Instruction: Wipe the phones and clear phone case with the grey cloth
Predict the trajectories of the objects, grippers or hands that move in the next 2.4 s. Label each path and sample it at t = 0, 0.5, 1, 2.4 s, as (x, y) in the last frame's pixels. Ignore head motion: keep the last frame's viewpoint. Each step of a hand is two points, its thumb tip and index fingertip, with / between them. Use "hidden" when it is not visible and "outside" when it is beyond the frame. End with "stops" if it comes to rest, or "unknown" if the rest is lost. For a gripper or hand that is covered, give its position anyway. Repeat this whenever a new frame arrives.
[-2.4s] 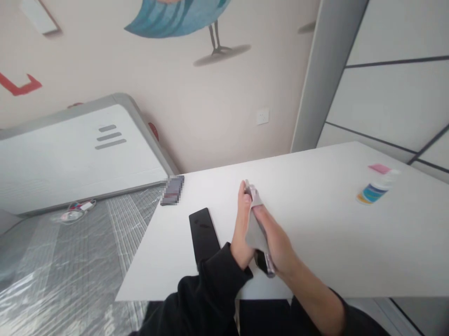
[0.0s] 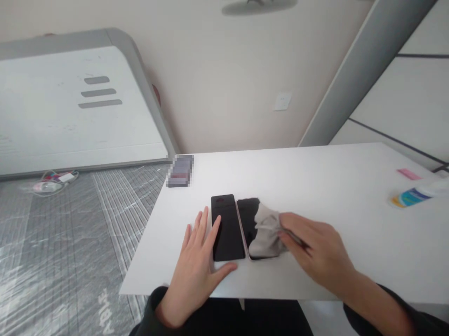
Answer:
grey cloth: (267, 231) (312, 226) (313, 228) (334, 233)
left hand: (229, 260)/(224, 217) (244, 249)/(259, 225) (305, 217)/(313, 199) (327, 255)/(312, 221)
right hand: (275, 232)/(265, 233) (321, 211)/(314, 203) (315, 225)/(315, 225) (373, 244)/(343, 229)

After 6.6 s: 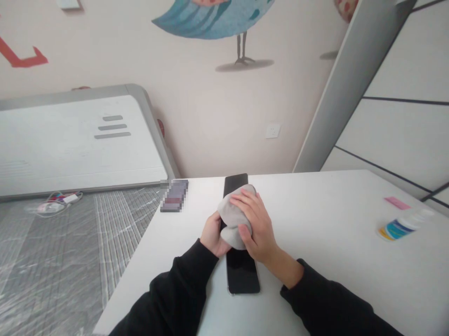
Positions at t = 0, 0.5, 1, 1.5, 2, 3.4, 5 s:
grey cloth: (235, 215) (244, 210) (244, 215) (232, 219) (238, 216) (244, 204) (248, 227)
white-backed phone with black screen: (236, 203) (240, 217) (244, 231) (238, 209) (240, 209) (241, 208) (241, 212)
left hand: (228, 204)/(239, 201) (229, 203)/(246, 193) (222, 197)/(250, 194) (215, 198)/(231, 193) (217, 197)/(239, 191) (222, 201)/(237, 191) (240, 206)/(235, 183)
right hand: (238, 225)/(228, 204) (233, 218)/(233, 189) (235, 214)/(237, 187) (222, 230)/(218, 201) (223, 225)/(223, 194) (227, 222)/(223, 195) (249, 199)/(233, 198)

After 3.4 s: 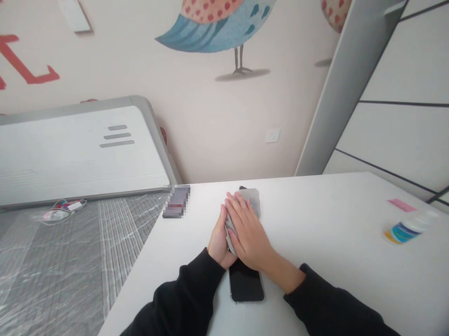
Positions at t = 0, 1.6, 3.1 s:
grey cloth: (246, 209) (250, 232) (263, 227)
left hand: (223, 206)/(239, 196) (241, 211)/(236, 188) (255, 230)/(260, 200)
right hand: (229, 228)/(224, 201) (249, 204)/(234, 203) (266, 205)/(244, 202)

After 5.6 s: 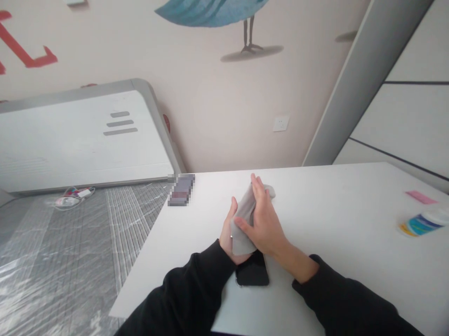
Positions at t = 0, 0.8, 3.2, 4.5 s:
grey cloth: (245, 222) (252, 209) hidden (265, 203)
white-backed phone with black screen: hidden (249, 229) hidden (256, 205)
left hand: (235, 197)/(260, 190) (235, 193)/(259, 191) (181, 174)/(176, 168) (257, 224)/(257, 191)
right hand: (231, 219)/(252, 179) (238, 211)/(241, 182) unknown

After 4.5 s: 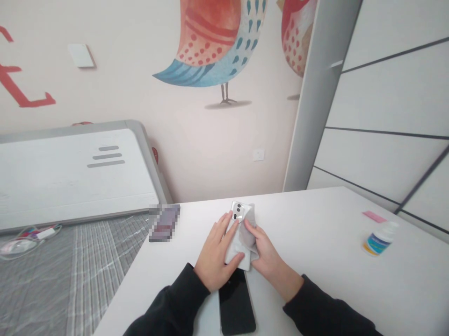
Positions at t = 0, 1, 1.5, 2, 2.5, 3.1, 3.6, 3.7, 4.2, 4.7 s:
grey cloth: (248, 233) (250, 239) (251, 242) (249, 232) (250, 229) (247, 227) (248, 230) (248, 230) (249, 229) (238, 244)
white-backed phone with black screen: (240, 235) (237, 223) (242, 226) (236, 220) (230, 218) (229, 217) (233, 217) (235, 217) (236, 218) (233, 220)
left hand: (242, 256)/(240, 221) (229, 232)/(230, 239) (239, 239)/(235, 244) (231, 230)/(229, 234) (226, 227)/(225, 228) (224, 225)/(223, 229) (231, 232)/(229, 232) (234, 233)/(231, 232) (239, 241)/(237, 238) unknown
right hand: (242, 219)/(237, 216) (250, 211)/(244, 217) (246, 214)/(242, 218) (253, 216)/(244, 212) (257, 218)/(247, 210) (249, 222)/(248, 214) (240, 218)/(237, 219) (240, 219)/(236, 221) (241, 221)/(241, 221) (226, 241)/(230, 240)

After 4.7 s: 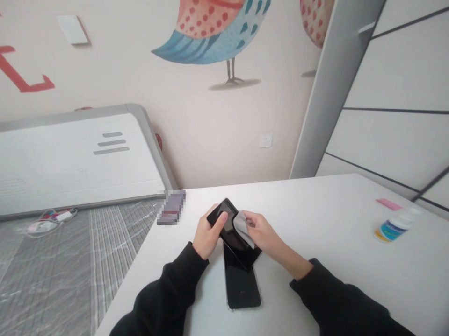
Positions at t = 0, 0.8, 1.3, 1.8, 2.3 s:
grey cloth: (243, 228) (260, 206) (249, 216) (257, 219) (257, 216)
white-backed phone with black screen: (239, 204) (235, 207) (228, 202) (232, 210) (234, 211)
right hand: (232, 224)/(236, 223) (252, 201)/(253, 198) (244, 209)/(248, 212) (248, 206)/(252, 212) (251, 204)/(253, 210)

